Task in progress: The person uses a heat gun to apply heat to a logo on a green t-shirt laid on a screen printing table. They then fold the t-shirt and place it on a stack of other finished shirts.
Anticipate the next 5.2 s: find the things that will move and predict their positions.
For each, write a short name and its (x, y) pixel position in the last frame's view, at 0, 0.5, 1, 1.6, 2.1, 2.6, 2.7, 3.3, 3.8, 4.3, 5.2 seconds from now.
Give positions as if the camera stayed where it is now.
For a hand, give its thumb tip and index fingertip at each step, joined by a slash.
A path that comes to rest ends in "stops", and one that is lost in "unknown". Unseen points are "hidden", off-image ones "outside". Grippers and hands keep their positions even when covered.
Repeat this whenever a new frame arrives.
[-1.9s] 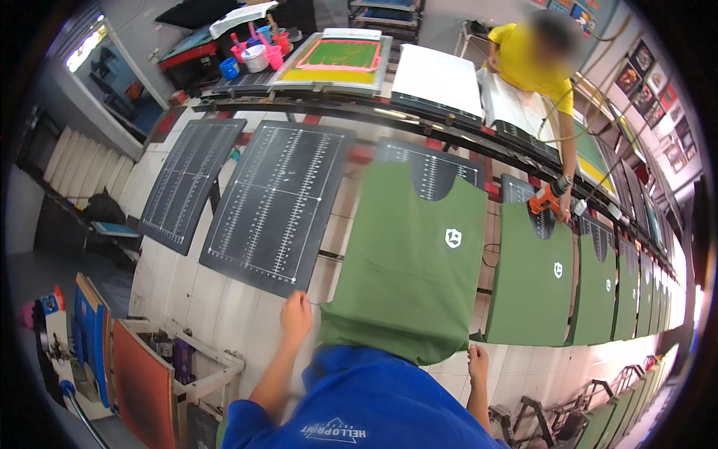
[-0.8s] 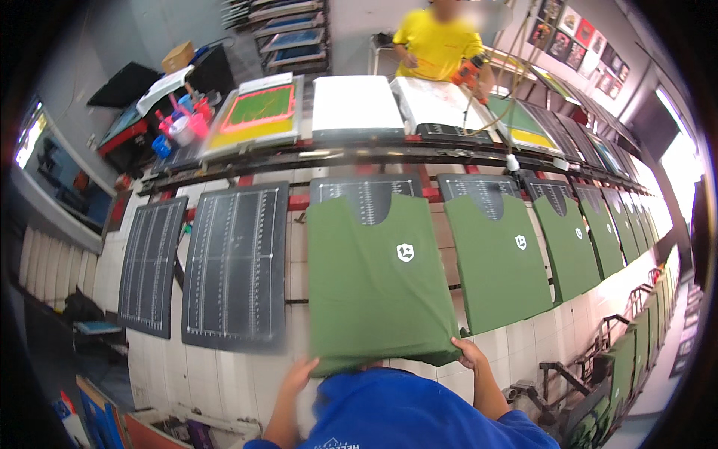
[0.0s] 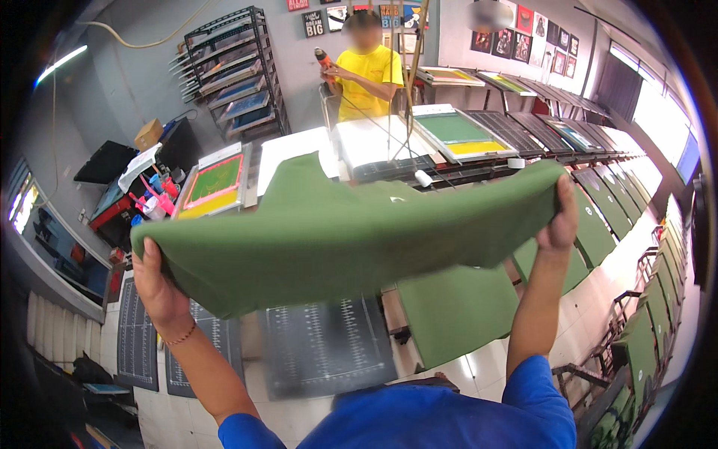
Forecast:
green t-shirt with white logo: (353, 236) (474, 243) (464, 288) (452, 302) (448, 296) (520, 199) (545, 203) (579, 206) (573, 244) (540, 262) (576, 191)
left hand: (151, 240)/(162, 218) (342, 176)/(346, 172) (388, 341)/(387, 336) (398, 387)/(396, 385) (400, 379)/(404, 378) (399, 228)/(396, 216) (418, 218)/(414, 203) (522, 163)/(519, 161) (539, 285)/(535, 282) (517, 339)/(512, 338) (543, 205)/(540, 201)
right hand: (559, 176)/(540, 166) (544, 151)/(535, 150) (532, 277)/(524, 277) (526, 319)/(520, 321) (517, 322)/(507, 329) (568, 196)/(560, 195) (592, 194)/(585, 190) (607, 161)/(601, 161) (602, 236)/(595, 236) (586, 281)/(581, 284) (601, 188)/(594, 186)

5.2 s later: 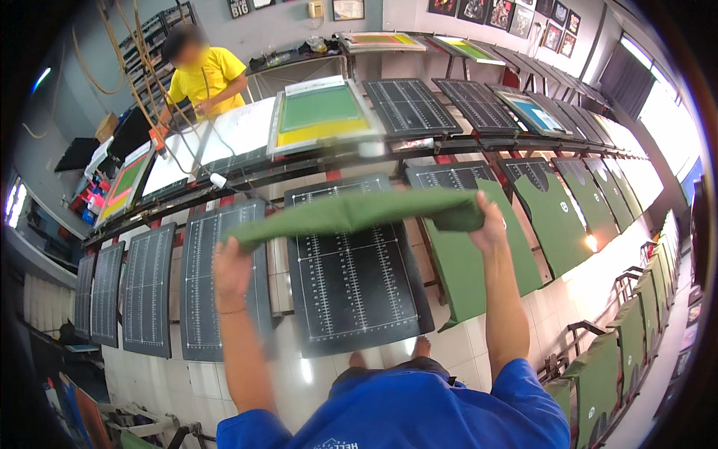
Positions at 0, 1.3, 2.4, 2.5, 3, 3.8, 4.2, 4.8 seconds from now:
green t-shirt with white logo: (359, 211) (509, 253) (474, 266) (482, 262) (553, 136) (496, 176) (518, 227) (435, 279)
left hand: (229, 245)/(240, 235) (447, 301)/(439, 293) (441, 341)/(437, 336) (441, 316)/(437, 312) (469, 99)/(469, 92) (355, 109)/(355, 97) (360, 287)/(333, 262) (359, 357)/(364, 351)
right hand: (479, 199)/(469, 193) (569, 244)/(564, 242) (537, 299)/(528, 298) (547, 274)/(537, 272) (615, 132)/(604, 126) (574, 111)/(562, 110) (590, 201)/(577, 184) (519, 283)/(511, 281)

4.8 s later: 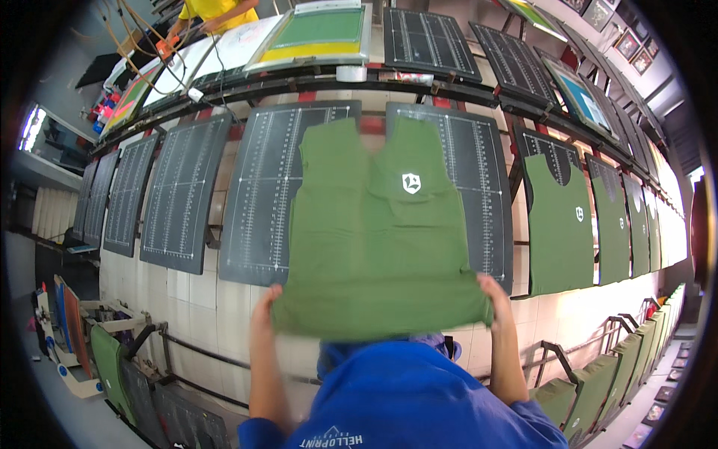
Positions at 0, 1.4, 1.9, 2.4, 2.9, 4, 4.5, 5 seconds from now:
green t-shirt with white logo: (379, 236) (378, 213) (382, 211) (386, 211) (387, 211) (394, 214) (389, 211) (382, 214)
left hand: (275, 291)/(282, 286) (281, 221)/(289, 224) (278, 222)/(288, 226) (266, 257)/(286, 257) (273, 257)/(289, 255) (275, 268)/(289, 267) (281, 270)/(297, 272) (289, 267)/(301, 268)
right hand: (483, 283)/(475, 276) (476, 212)/(472, 223) (459, 226)/(460, 224) (475, 230)/(464, 232) (472, 216)/(465, 218) (477, 217)/(471, 221) (460, 238)/(471, 220) (452, 227)/(458, 220)

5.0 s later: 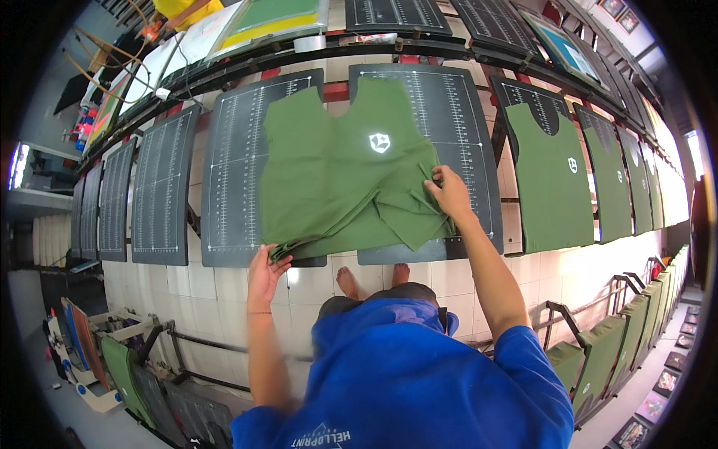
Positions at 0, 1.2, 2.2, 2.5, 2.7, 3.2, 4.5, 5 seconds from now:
green t-shirt with white logo: (350, 180) (340, 183) (348, 194) (352, 195) (353, 185) (347, 185) (148, 370) (108, 337)
left hand: (263, 247)/(276, 247) (279, 267)/(282, 266) (283, 268)/(287, 267) (275, 276)/(275, 277) (265, 247)/(258, 248) (275, 210)/(268, 214) (159, 418)/(160, 413) (120, 390)/(122, 391)
right hand: (429, 184)/(434, 176) (440, 236)/(436, 221) (443, 258)/(440, 251) (456, 274)/(456, 274) (460, 234)/(467, 237) (432, 184)/(435, 185) (127, 232)/(134, 230) (91, 252)/(98, 251)

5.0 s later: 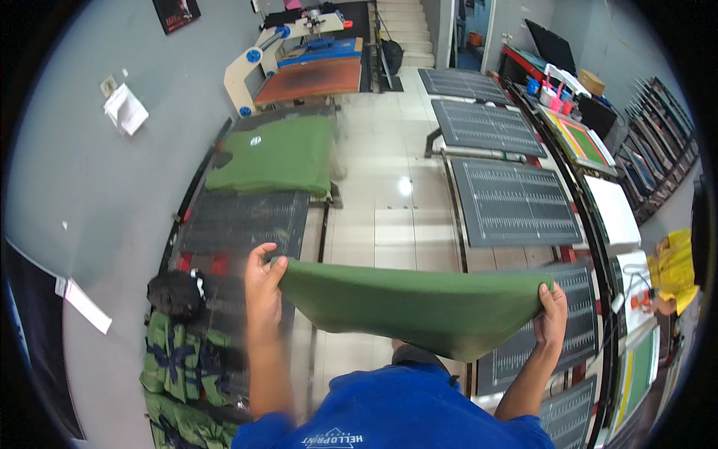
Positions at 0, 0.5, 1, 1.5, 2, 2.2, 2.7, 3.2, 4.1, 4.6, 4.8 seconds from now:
green t-shirt with white logo: (413, 305) (371, 135) (334, 81) (312, 62) (314, 77) stops
stack of green t-shirts: (278, 155) (278, 155) (278, 155) (278, 155) (278, 155) (278, 155) (278, 155) (274, 164) (272, 105) (218, 113) (245, 148)
left hand: (282, 257)/(275, 247) (280, 138)/(280, 137) (275, 57)/(275, 60) (268, 79)/(270, 79) (270, 107)/(268, 105) (269, 109)/(262, 103) (259, 204)/(246, 214) (266, 203)/(267, 219) (238, 141)/(225, 159) (207, 150)/(193, 166) (250, 189)/(237, 201)
right hand: (544, 284)/(534, 282) (479, 126)/(478, 122) (400, 51)/(399, 54) (363, 70)/(361, 68) (362, 94)/(356, 92) (364, 88)/(360, 90) (307, 108)/(303, 115) (286, 141)/(288, 143) (283, 80)/(281, 89) (254, 87)/(251, 89) (281, 122)/(278, 122)

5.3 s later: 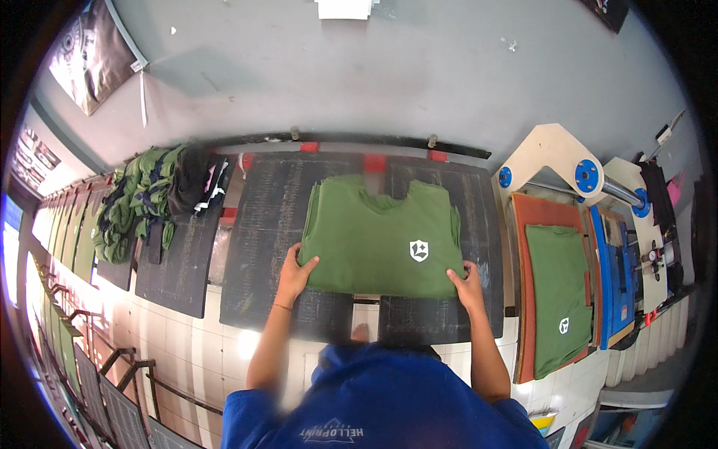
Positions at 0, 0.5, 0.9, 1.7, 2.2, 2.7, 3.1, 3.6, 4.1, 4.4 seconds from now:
stack of green t-shirts: (381, 241) (379, 247) (385, 250) (549, 305) (589, 293) (556, 278) (556, 278) (556, 278) (556, 278) (572, 302)
left hand: (315, 261)/(299, 247) (345, 250)/(327, 225) (320, 251)/(297, 245) (508, 251)/(501, 232) (578, 234)/(571, 212) (347, 368)/(354, 380) (347, 393)/(359, 395) (344, 413)/(357, 416) (392, 274)/(396, 277) (531, 239)/(519, 237)
right hand: (452, 275)/(463, 267) (433, 263)/(454, 242) (444, 261)/(460, 265) (563, 348)/(560, 339) (575, 354)/(570, 349) (581, 318)/(582, 325) (467, 334)/(470, 316) (330, 395)/(330, 377) (517, 362)/(516, 360) (543, 372)/(535, 371)

